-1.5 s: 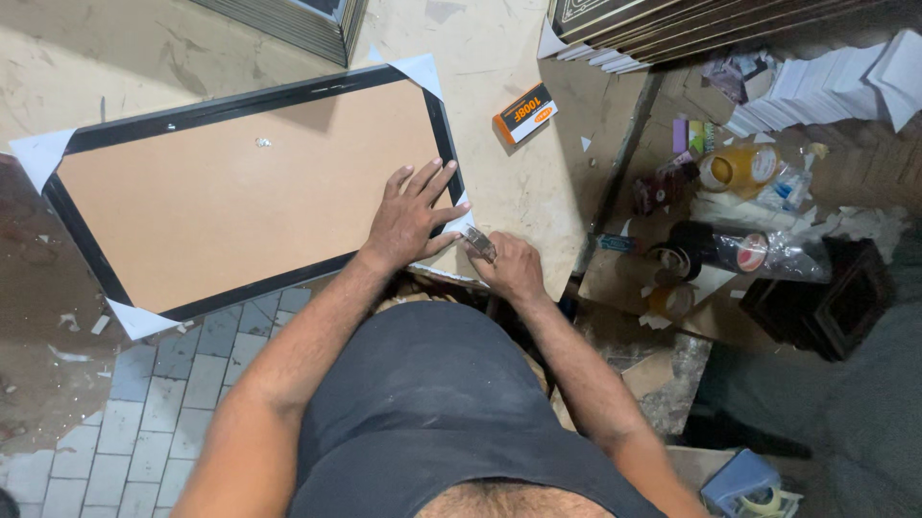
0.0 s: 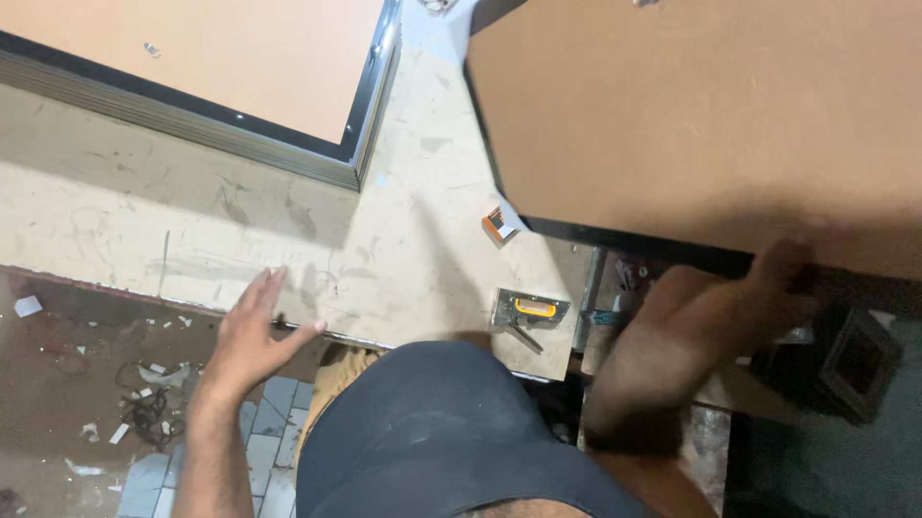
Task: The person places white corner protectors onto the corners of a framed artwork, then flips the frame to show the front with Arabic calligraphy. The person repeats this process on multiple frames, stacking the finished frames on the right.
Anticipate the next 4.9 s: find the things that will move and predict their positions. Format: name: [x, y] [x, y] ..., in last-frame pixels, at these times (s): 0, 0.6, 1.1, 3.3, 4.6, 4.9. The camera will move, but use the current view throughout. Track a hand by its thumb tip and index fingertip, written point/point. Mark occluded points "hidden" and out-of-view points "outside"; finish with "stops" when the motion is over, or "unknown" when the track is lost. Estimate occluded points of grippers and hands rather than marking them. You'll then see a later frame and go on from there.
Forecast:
black picture frame with brown backing: [706, 122] [655, 5] [676, 21] [572, 73] stops
black picture frame with brown backing: [194, 65] [194, 65] [194, 65] hidden [245, 237] [196, 265]
white paper corner protector: hidden hidden hidden hidden [469, 177] [489, 223]
left hand: [325, 327]/[279, 266] [366, 342]/[316, 272] [363, 337]/[317, 272] unknown
right hand: [791, 241]/[811, 216] [631, 41]/[641, 36] [552, 129]/[632, 152] [663, 249]/[671, 252] [476, 205]/[504, 162] [492, 231]/[551, 203]

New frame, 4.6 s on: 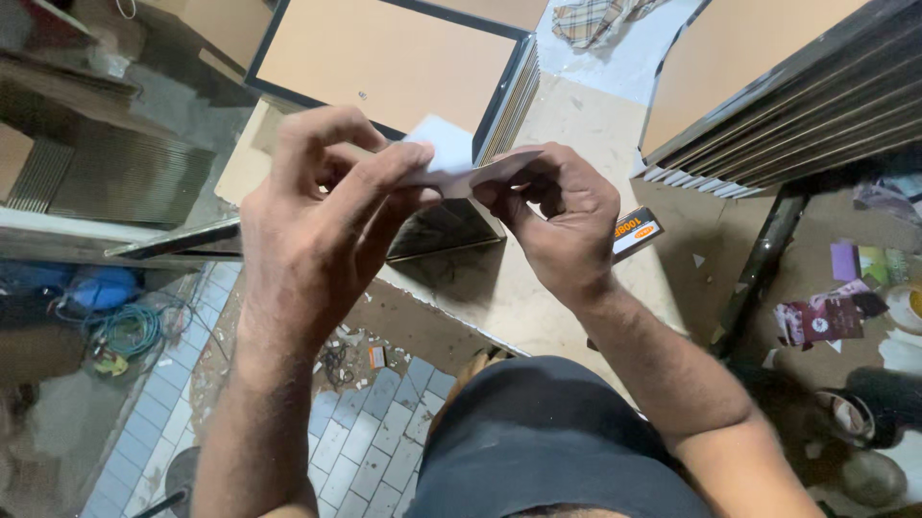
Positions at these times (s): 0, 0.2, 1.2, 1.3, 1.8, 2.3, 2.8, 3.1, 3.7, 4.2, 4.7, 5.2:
black picture frame with brown backing: [396, 230] [360, 248] [371, 343] [387, 325] [408, 281] [406, 286] [419, 300] [420, 300] [405, 284] [437, 280] [425, 257] [412, 213]
metal and yellow staple gun: [638, 340] [638, 340] [638, 340] [638, 340] [638, 340] [609, 332] [592, 325] [565, 331] [622, 315] stops
white paper corner protector: [454, 161] [458, 194] [529, 344] [521, 342] [522, 326] [535, 319] [537, 317] [537, 318] [546, 314] [554, 296] [560, 291] hidden
left hand: [429, 193]/[410, 151] [436, 216]/[420, 184] [436, 417]/[437, 377] [457, 396]/[457, 363] [527, 366]/[514, 310] [544, 336]/[533, 308] [548, 334]/[537, 308] [548, 337]/[538, 309] [400, 323]/[352, 325] [408, 286]/[385, 275] [519, 315]/[509, 286] [564, 267]/[570, 226]
right hand: [488, 191]/[507, 156] [479, 206]/[512, 183] [552, 350]/[528, 332] [545, 354]/[522, 336] [540, 338]/[518, 328] [598, 352]/[600, 317] [581, 339]/[603, 330] [559, 343]/[584, 335] [558, 347]/[561, 314] [700, 278]/[739, 259] [812, 308]/[821, 301] [614, 283]/[623, 274]

